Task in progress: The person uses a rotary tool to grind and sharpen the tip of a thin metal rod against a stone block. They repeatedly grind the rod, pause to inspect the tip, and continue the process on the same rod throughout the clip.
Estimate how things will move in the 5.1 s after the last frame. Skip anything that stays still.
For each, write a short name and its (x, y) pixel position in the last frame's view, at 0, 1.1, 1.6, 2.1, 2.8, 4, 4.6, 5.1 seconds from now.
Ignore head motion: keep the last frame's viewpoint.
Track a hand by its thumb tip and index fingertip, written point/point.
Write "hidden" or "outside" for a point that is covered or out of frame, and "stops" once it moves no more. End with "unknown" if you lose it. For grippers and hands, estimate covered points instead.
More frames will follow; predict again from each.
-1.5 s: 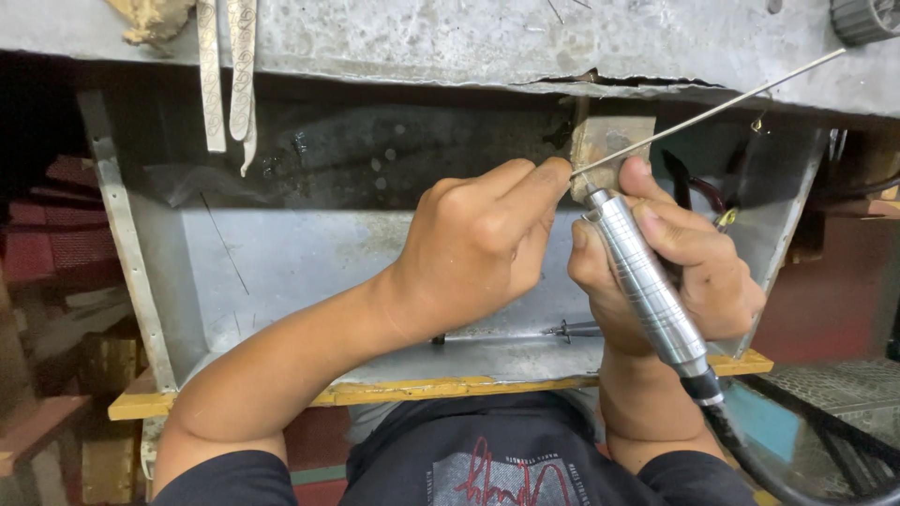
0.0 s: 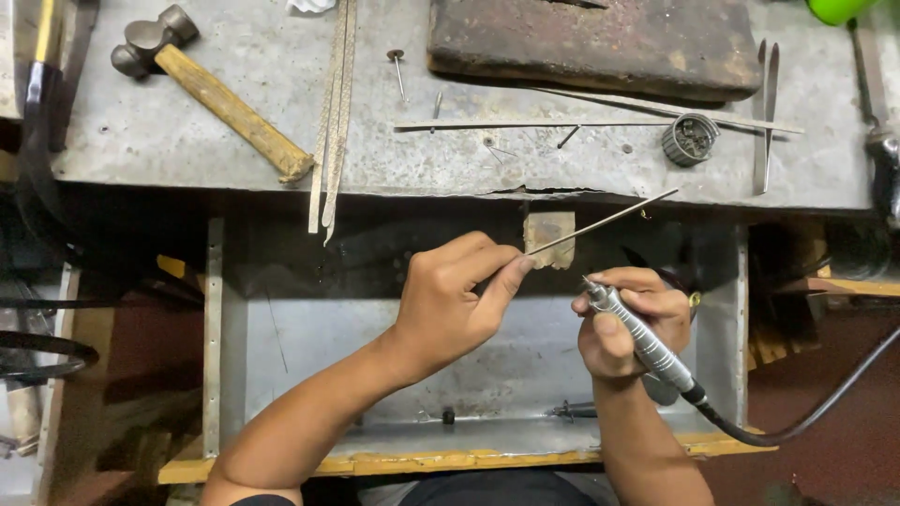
thin flat metal rod: (588, 228) (587, 269) (581, 271) (551, 235) (576, 264) (557, 228) (560, 224) (562, 220)
silver rotary tool handpiece with black cable: (641, 342) (633, 379) (638, 383) (636, 386) (857, 192) (651, 341) (581, 330) (580, 327)
left hand: (523, 256)/(528, 264) (557, 313)/(571, 316) (569, 332)/(570, 324) (531, 275)/(526, 316) (541, 288)/(535, 307) (512, 263)/(522, 266) stops
right hand: (605, 314)/(634, 303) (587, 352)/(612, 337) (588, 360)/(610, 340) (586, 362)/(610, 342) (765, 148)/(776, 155) (583, 308)/(614, 283) (528, 288)/(559, 280) (527, 288)/(560, 282)

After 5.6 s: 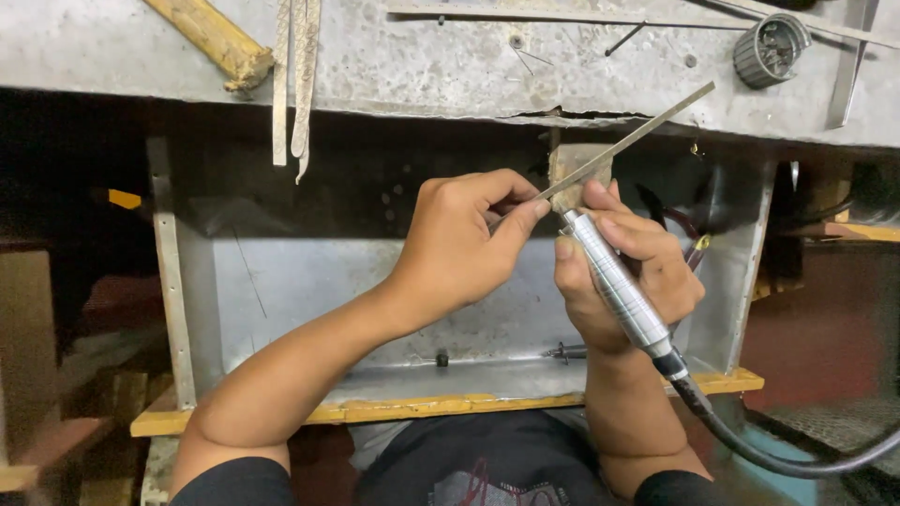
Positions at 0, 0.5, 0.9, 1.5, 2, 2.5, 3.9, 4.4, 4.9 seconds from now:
left hand: (536, 201)/(546, 204) (540, 204)/(529, 221) (537, 204)/(526, 223) (537, 206)/(528, 226) (539, 206)/(527, 226) (536, 207)/(529, 223) (534, 207)/(525, 223) (534, 207)/(525, 224) (534, 209)/(516, 227)
right hand: (559, 234)/(595, 227) (556, 234)/(600, 233) (555, 231)/(600, 233) (544, 225)/(596, 227) (550, 229)/(599, 233) (546, 223)/(599, 231) (550, 216)/(601, 231) (550, 208)/(600, 229) (551, 233)/(602, 229)

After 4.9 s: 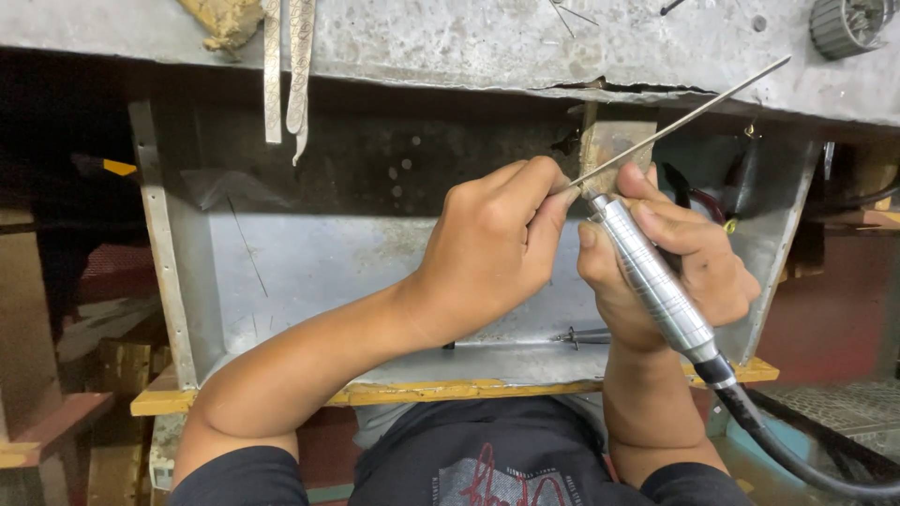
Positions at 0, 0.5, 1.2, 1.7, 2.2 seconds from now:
right hand: (581, 223)/(639, 221) (584, 202)/(637, 225) (596, 223)/(644, 221) (584, 224)/(639, 221) (582, 221)/(642, 219)

